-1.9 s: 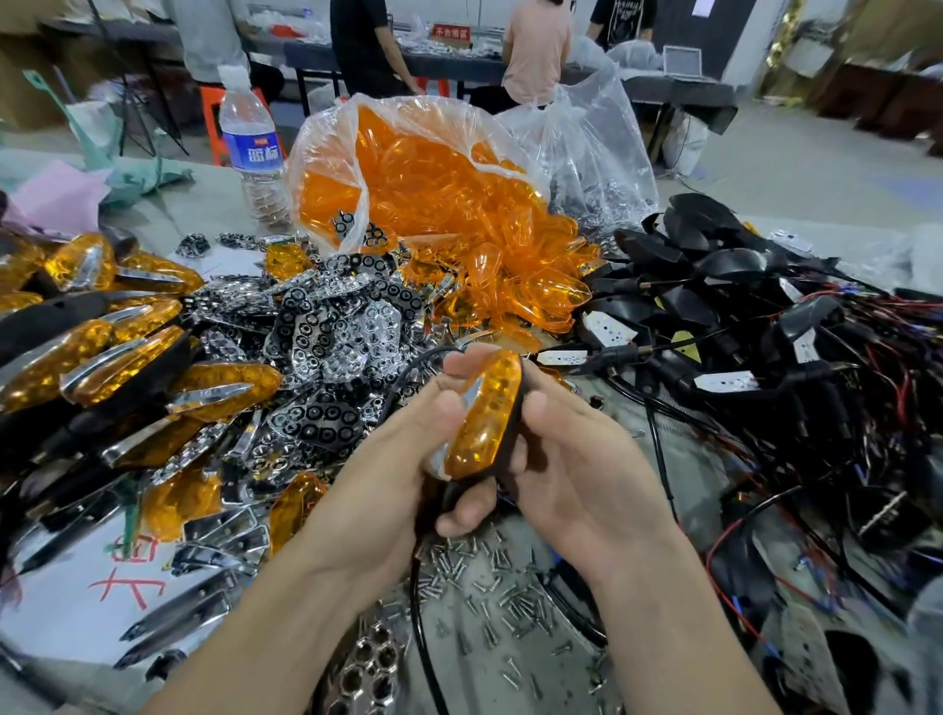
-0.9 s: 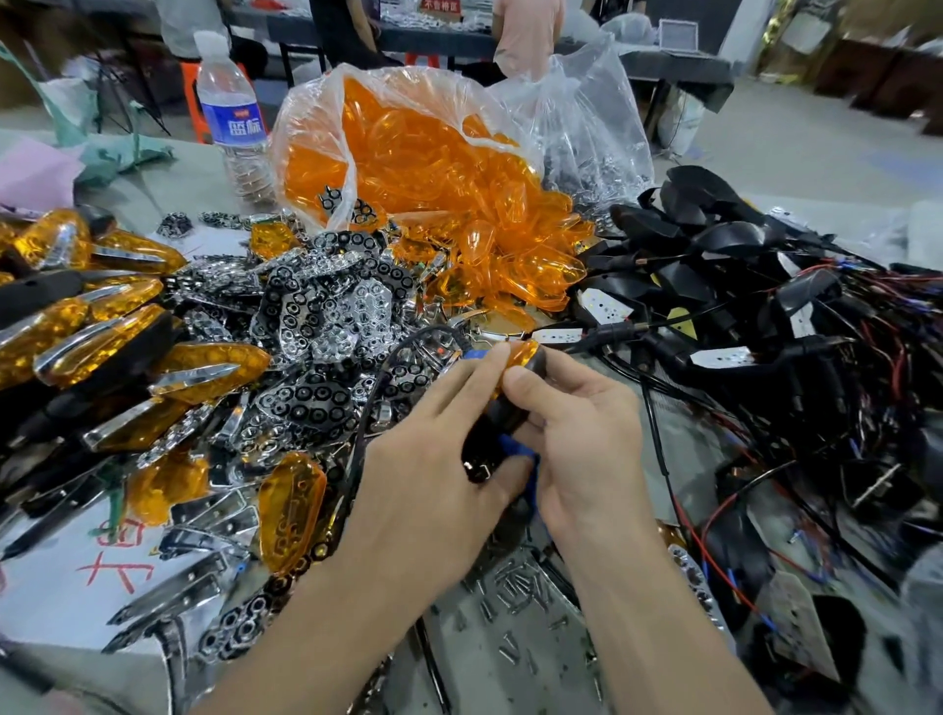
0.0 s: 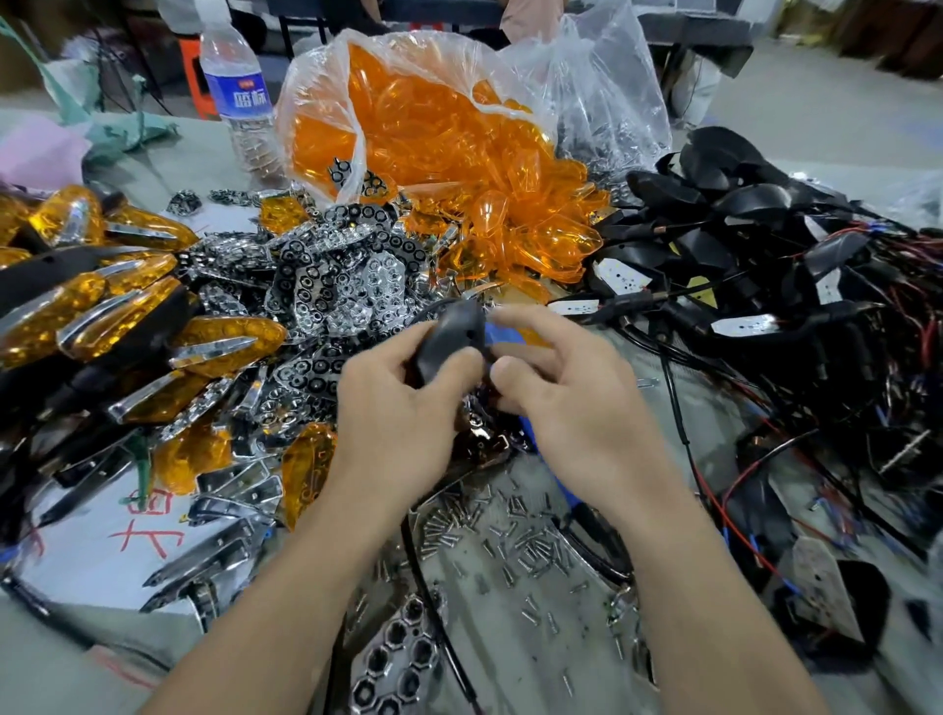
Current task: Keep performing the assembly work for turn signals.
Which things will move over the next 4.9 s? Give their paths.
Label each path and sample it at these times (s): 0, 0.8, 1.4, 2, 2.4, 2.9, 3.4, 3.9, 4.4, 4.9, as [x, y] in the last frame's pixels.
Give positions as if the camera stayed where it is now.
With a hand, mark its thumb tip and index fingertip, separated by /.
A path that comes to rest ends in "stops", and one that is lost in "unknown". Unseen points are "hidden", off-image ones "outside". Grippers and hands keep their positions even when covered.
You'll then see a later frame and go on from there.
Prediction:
black turn signal with amber lens: [452, 342] [428, 336] [472, 362] [448, 351] [343, 326] [377, 331] [385, 342] [388, 347] stops
blue electric screwdriver: [536, 439] [536, 439] [536, 439] [552, 429] [585, 324] [724, 296] [682, 312] stops
left hand: [470, 354]/[480, 342] [449, 348]/[459, 334] [499, 383]/[500, 344] [450, 346]/[472, 368] [342, 302]/[354, 322] [401, 343]/[384, 339] [428, 353]/[411, 327] [429, 358]/[416, 342] [432, 361]/[418, 345] [430, 364]/[421, 352]
right hand: [498, 367]/[473, 324] [484, 396]/[472, 405] [505, 360]/[503, 360] [536, 394]/[591, 392] [547, 370]/[578, 340] [618, 308]/[672, 257] [605, 320]/[648, 256] [601, 320]/[642, 264] [601, 326]/[640, 265] [606, 327]/[646, 263]

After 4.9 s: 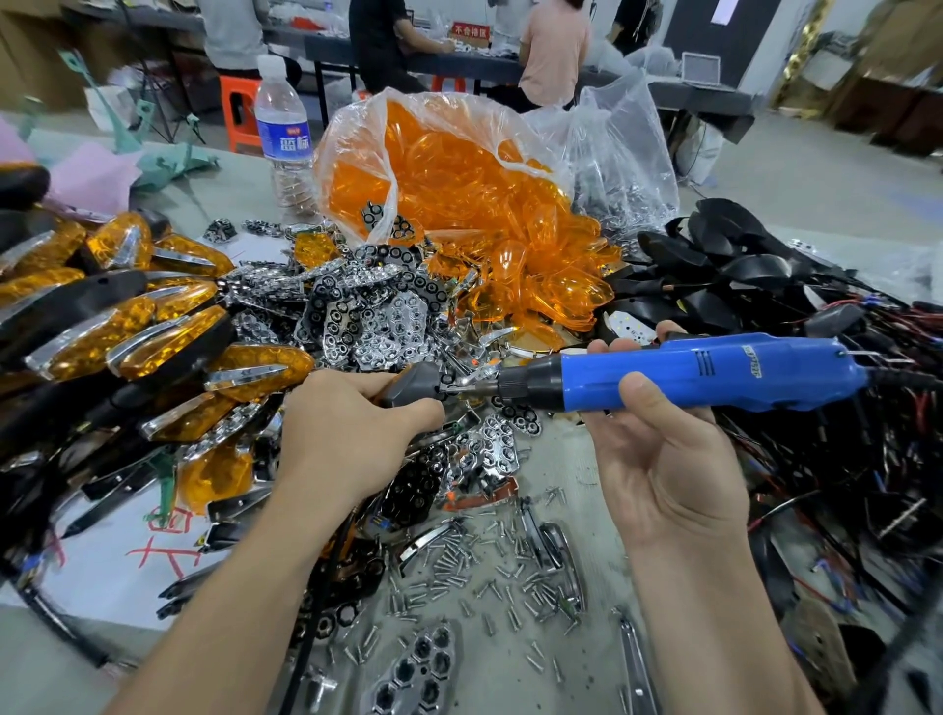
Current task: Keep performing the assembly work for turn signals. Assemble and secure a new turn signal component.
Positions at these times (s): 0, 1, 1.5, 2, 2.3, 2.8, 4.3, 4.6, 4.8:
black turn signal with amber lens: [413, 386] [413, 395] [418, 395] [366, 355] [341, 344] [356, 360] [27, 262] stops
blue electric screwdriver: [690, 374] [684, 386] [649, 391] [618, 395] [611, 407] [564, 451] [524, 407] stops
chrome multi-hole reflector: hidden hidden hidden hidden hidden hidden hidden [396, 371] [436, 421]
left hand: [450, 402]/[442, 391] [444, 424]/[439, 406] [451, 418]/[445, 384] [354, 338]/[389, 343] [312, 309]/[380, 309] [332, 361]/[370, 299] [266, 405]/[293, 367] [340, 449]/[364, 375] [321, 437]/[340, 352]
right hand: [618, 380]/[656, 323] [571, 433]/[610, 352] unknown

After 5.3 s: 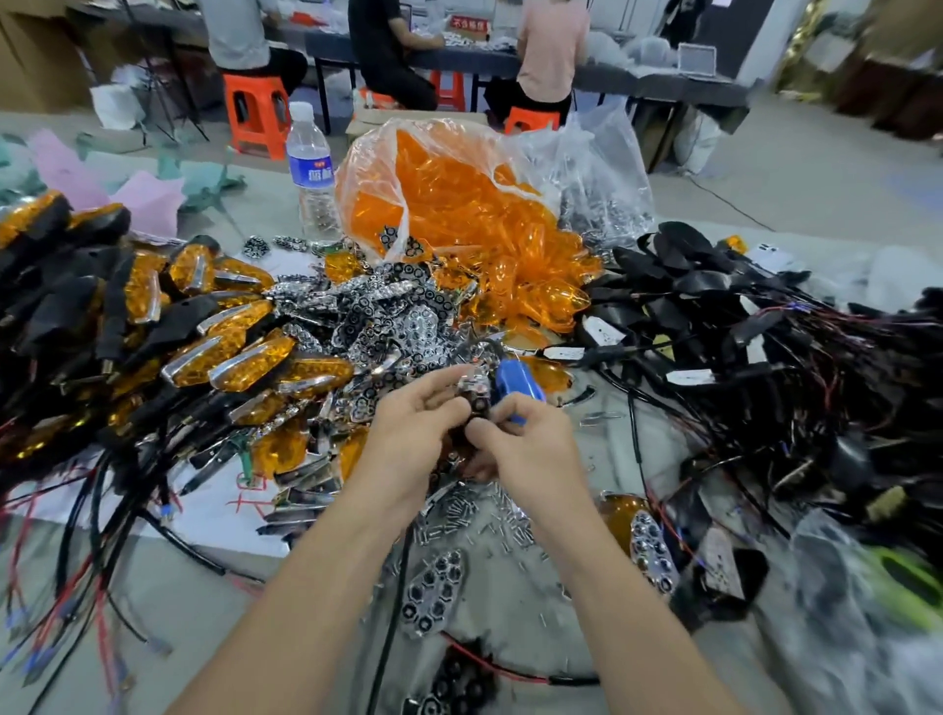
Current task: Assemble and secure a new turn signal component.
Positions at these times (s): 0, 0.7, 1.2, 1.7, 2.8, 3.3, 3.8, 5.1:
black wired housing with white LED board: [570, 354] [573, 339] [512, 348] [477, 385] [479, 448] [445, 430] [446, 446] [470, 486]
chrome multi-hole reflector: [474, 389] [477, 372] [456, 378] [432, 385] [519, 433] [492, 498] [498, 492] [475, 472]
left hand: [466, 406]/[475, 372] [480, 381]/[488, 361] [504, 341]/[502, 340] [473, 401]/[464, 403] [482, 445]/[480, 408] [436, 418]/[445, 406] [443, 428]/[464, 416] [461, 422]/[485, 446]
right hand: [471, 425]/[482, 438] [608, 342]/[584, 329] [527, 386]/[511, 375] [473, 398]/[476, 361] [518, 439]/[529, 457] [471, 502]/[484, 463] [491, 480]/[502, 477] [479, 440]/[466, 427]

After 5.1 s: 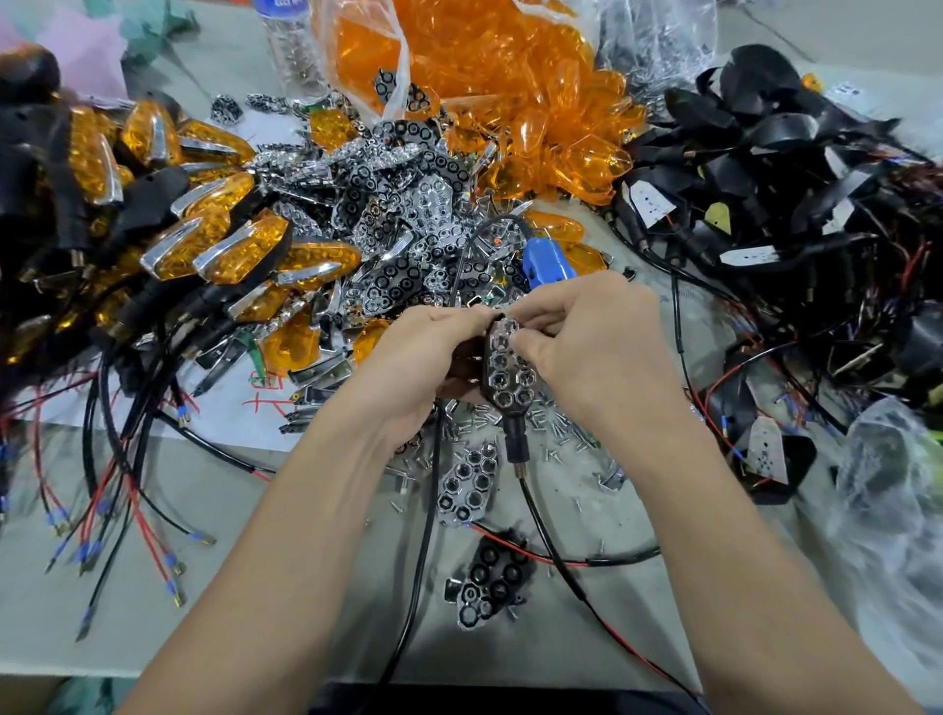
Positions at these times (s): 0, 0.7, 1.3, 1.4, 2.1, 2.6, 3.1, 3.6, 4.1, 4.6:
black wired housing with white LED board: [505, 380] [518, 386] [511, 369] [511, 368] [450, 330] [460, 312] [480, 347] [490, 352] [492, 346] [503, 344]
chrome multi-hole reflector: [510, 366] [513, 353] [505, 333] [504, 337] [437, 312] [444, 295] [471, 331] [483, 338] [486, 330] [497, 324]
left hand: [492, 311]/[523, 337] [512, 345]/[527, 317] [489, 326]/[518, 304] [490, 311]/[519, 298] [412, 269]/[428, 248] [449, 320]/[458, 267] [460, 349]/[495, 289] [461, 304]/[487, 305] [450, 278]/[495, 298] [470, 303]/[500, 274]
right hand: [514, 330]/[499, 317] [517, 359]/[517, 341] [495, 369]/[509, 346] [491, 374]/[511, 347] [513, 411]/[508, 415] [531, 387]/[525, 406] [493, 332]/[472, 319] [490, 348]/[478, 329] [486, 360]/[493, 317] [493, 356]/[489, 329]

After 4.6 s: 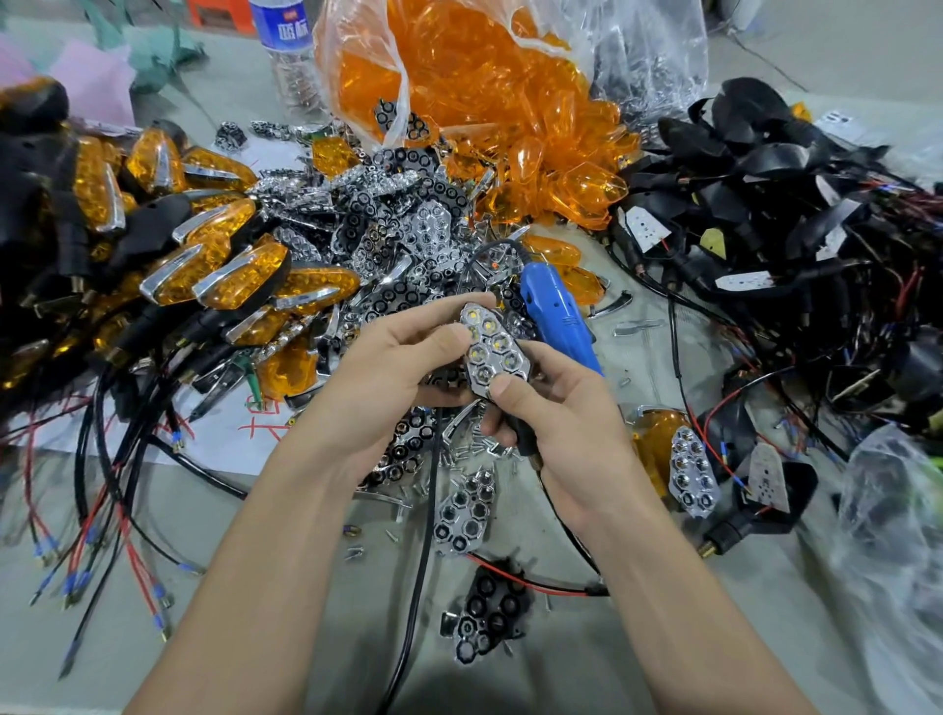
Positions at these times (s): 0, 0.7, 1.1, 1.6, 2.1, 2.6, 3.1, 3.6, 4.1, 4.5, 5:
black wired housing with white LED board: [498, 372] [501, 355] [508, 345] [503, 352] [510, 375] [508, 336] [493, 344] [495, 351] [501, 354] stops
chrome multi-hole reflector: [492, 351] [496, 328] [505, 319] [498, 329] [504, 348] [404, 351] hidden hidden hidden hidden hidden
left hand: [466, 331]/[495, 302] [455, 321]/[481, 288] [465, 321]/[479, 260] [491, 325]/[505, 255] [495, 339]/[510, 285] [394, 325]/[426, 272] [493, 289]/[502, 276] [487, 310]/[506, 303] [490, 311]/[506, 307] [495, 313]/[512, 307] [491, 294]/[513, 295]
right hand: [489, 383]/[485, 355] [483, 363]/[497, 347] [489, 354]/[503, 339] [484, 367]/[494, 356] [525, 348]/[514, 357] [509, 359]/[498, 352] [496, 362]/[485, 356] [482, 377]/[470, 379] [499, 365]/[484, 386] [504, 365]/[487, 391] [517, 349]/[517, 373]

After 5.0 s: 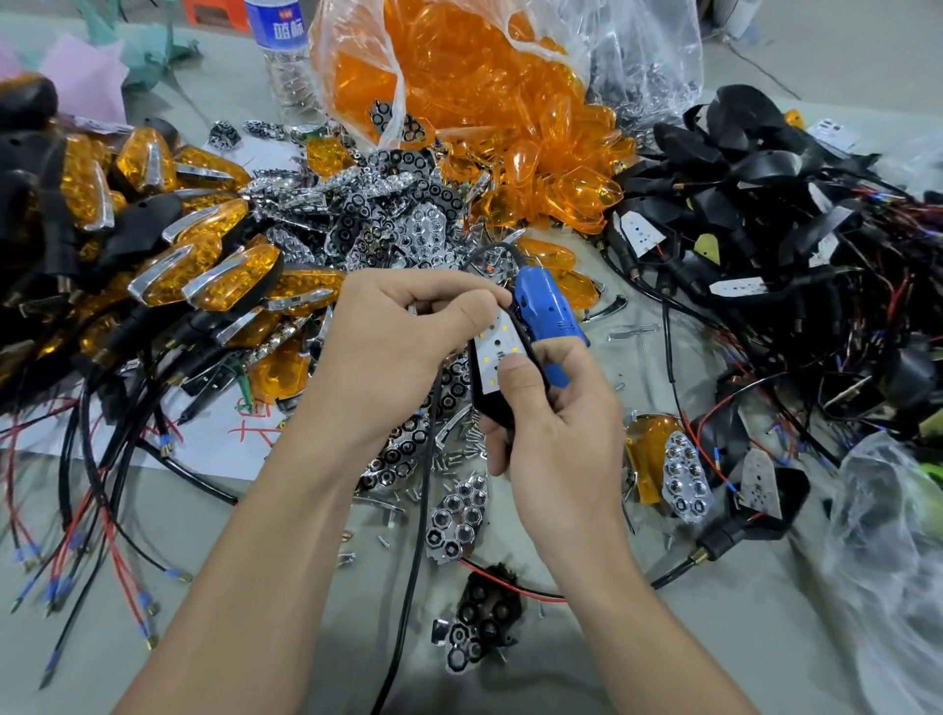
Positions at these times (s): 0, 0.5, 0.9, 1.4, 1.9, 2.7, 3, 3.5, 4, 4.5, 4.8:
black wired housing with white LED board: [501, 358] [506, 367] [509, 358] [512, 358] [515, 372] [503, 389] [495, 387] [495, 389] [507, 393] [499, 376] [491, 383]
chrome multi-hole reflector: hidden hidden hidden [453, 352] [493, 362] [496, 371] [488, 372] [488, 371] [499, 371] [503, 361] [500, 380]
left hand: [486, 298]/[508, 300] [487, 310]/[508, 313] [434, 285]/[488, 287] [481, 372]/[481, 260] [516, 363]/[525, 285] [491, 328]/[502, 297] [497, 331]/[499, 294] [456, 322]/[486, 321] [464, 356]/[497, 312] [473, 369]/[489, 321] [457, 371]/[488, 338]
right hand: [511, 354]/[511, 378] [513, 354]/[503, 409] [518, 351]/[516, 400] [520, 358]/[508, 397] [548, 346]/[506, 399] [552, 343]/[498, 417] [504, 362]/[476, 406] [483, 379]/[475, 404] [497, 399]/[480, 396] [483, 392]/[507, 346] [511, 374]/[507, 354]

